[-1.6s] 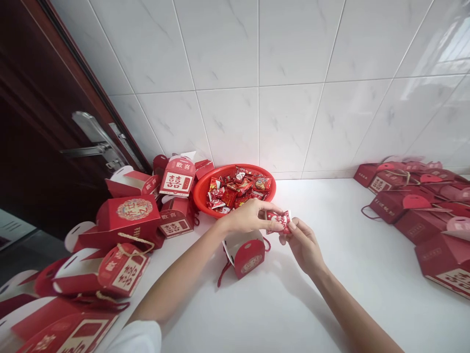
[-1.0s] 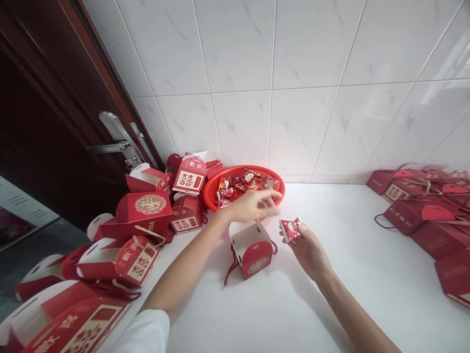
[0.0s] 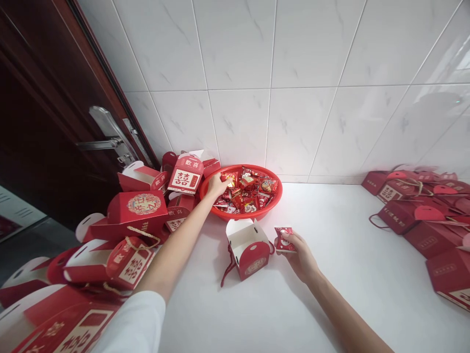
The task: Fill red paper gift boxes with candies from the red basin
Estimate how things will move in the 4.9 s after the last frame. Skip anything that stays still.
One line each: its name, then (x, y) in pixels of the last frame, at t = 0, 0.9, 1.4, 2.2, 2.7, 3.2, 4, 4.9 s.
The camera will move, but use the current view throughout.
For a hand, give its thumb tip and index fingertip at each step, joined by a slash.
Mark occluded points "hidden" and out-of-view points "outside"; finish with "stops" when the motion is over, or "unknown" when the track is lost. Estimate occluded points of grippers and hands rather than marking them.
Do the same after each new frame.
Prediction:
bunch of red wrapped candies: (284, 239) (284, 239) (289, 241) (296, 234) (295, 236) (292, 237) (295, 232) (295, 233)
left hand: (232, 179)/(227, 180) (234, 186)/(235, 185) (266, 198)/(265, 193) (287, 225)/(281, 229) (285, 231)/(282, 235) (289, 234)/(285, 239) (288, 236)/(291, 230) (245, 190)/(249, 187)
right hand: (282, 231)/(281, 238) (281, 232)/(278, 236) (284, 232)/(283, 236) (292, 229)/(287, 240) (291, 233)/(288, 238) (284, 237)/(281, 238) (290, 232)/(289, 234) (295, 226)/(292, 228)

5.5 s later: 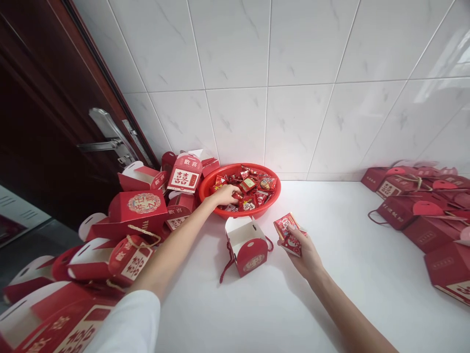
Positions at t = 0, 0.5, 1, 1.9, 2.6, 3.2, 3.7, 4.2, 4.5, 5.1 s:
left hand: (237, 202)/(241, 195) (235, 176)/(231, 182) (231, 178)/(234, 184) (249, 181)/(246, 186) (287, 215)/(288, 215) (266, 200)/(270, 200) (230, 210)/(237, 206) (237, 190)/(235, 194) (244, 203)/(242, 203) (274, 229)/(279, 221)
right hand: (287, 223)/(287, 227) (284, 227)/(284, 229) (283, 228)/(281, 228) (286, 225)/(280, 224) (287, 224)/(284, 218) (285, 226)/(283, 220) (284, 227)/(280, 221) stops

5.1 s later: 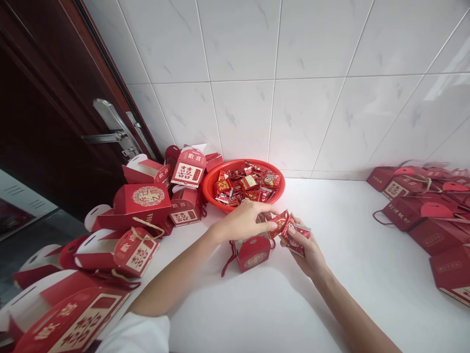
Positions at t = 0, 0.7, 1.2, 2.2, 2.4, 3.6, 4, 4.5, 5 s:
bunch of red wrapped candies: (289, 231) (293, 235) (293, 235) (289, 234) (288, 236) (245, 250) (244, 254) (246, 251) (249, 237)
left hand: (278, 226)/(283, 218) (245, 216)/(248, 218) (287, 239)/(289, 230) (286, 240)/(279, 243) (290, 241)/(279, 245) (241, 238)/(235, 247) (240, 238)/(246, 237) (239, 258)/(236, 255) (246, 234)/(252, 230)
right hand: (288, 227)/(283, 219) (287, 229)/(284, 224) (287, 229)/(282, 222) (291, 227)/(291, 230) (293, 227)/(291, 231) (265, 257)/(275, 269) (257, 272)/(261, 264) (255, 271)/(254, 252) (258, 258)/(263, 230)

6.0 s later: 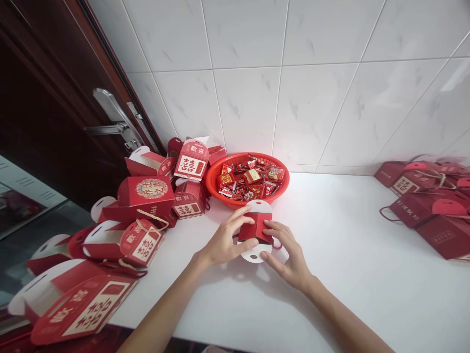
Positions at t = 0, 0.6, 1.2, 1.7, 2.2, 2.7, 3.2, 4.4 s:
red gift box with red cord: (256, 231) (255, 234) (255, 240) (255, 242) (256, 248) (259, 258) (274, 257) (286, 240)
left hand: (256, 239)/(255, 224) (247, 236)/(249, 215) (252, 247)/(250, 224) (248, 235)/(249, 231) (252, 237)/(252, 222) (250, 224)/(250, 206) (245, 203)/(251, 190) (284, 240)/(278, 208)
right hand: (262, 252)/(262, 233) (266, 249)/(268, 220) (269, 245)/(261, 235) (277, 227)/(270, 219) (272, 221)/(270, 212) (253, 219)/(254, 217) (267, 208)/(265, 203) (289, 226)/(277, 210)

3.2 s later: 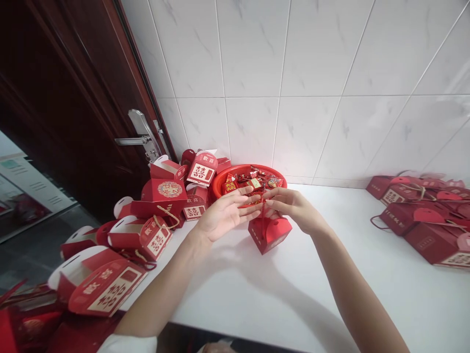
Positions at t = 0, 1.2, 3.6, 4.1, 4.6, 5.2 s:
red gift box with red cord: (269, 232) (279, 230) hidden hidden (419, 248) (419, 248)
red gift box with tan cord: (164, 197) (164, 197) (165, 196) (206, 204) (263, 231) (268, 246)
left hand: (249, 198)/(253, 189) (281, 236)/(276, 209) (167, 193)/(153, 195) (197, 207)/(194, 194) (244, 232)/(250, 246) (256, 255)/(264, 262)
right hand: (266, 201)/(264, 200) (284, 221)/(274, 208) (243, 287)/(233, 289) (244, 260)/(241, 259) (296, 214)/(291, 211) (263, 237)/(269, 214)

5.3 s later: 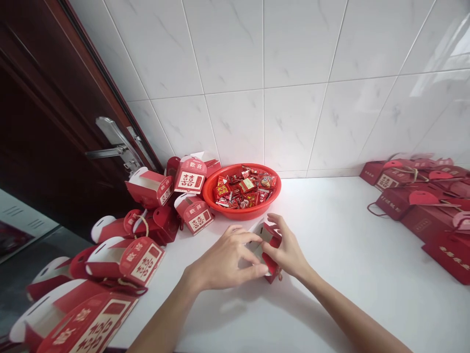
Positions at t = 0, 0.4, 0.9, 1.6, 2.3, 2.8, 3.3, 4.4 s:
red gift box with tan cord: (268, 251) (265, 251) (260, 255) (255, 249) (248, 246) stops
left hand: (261, 264)/(263, 274) (252, 260)/(263, 253) (259, 277)/(262, 230) (258, 266)/(251, 216) (242, 201)/(242, 197) (242, 188)/(242, 181) (236, 183)/(238, 180) (236, 208)/(243, 201)
right hand: (265, 243)/(265, 218) (276, 243)/(267, 232) (272, 244)/(265, 222) (268, 227)/(257, 217) (277, 222)/(273, 223) (269, 229)/(268, 231) (274, 217)/(272, 221) (266, 176)/(266, 178)

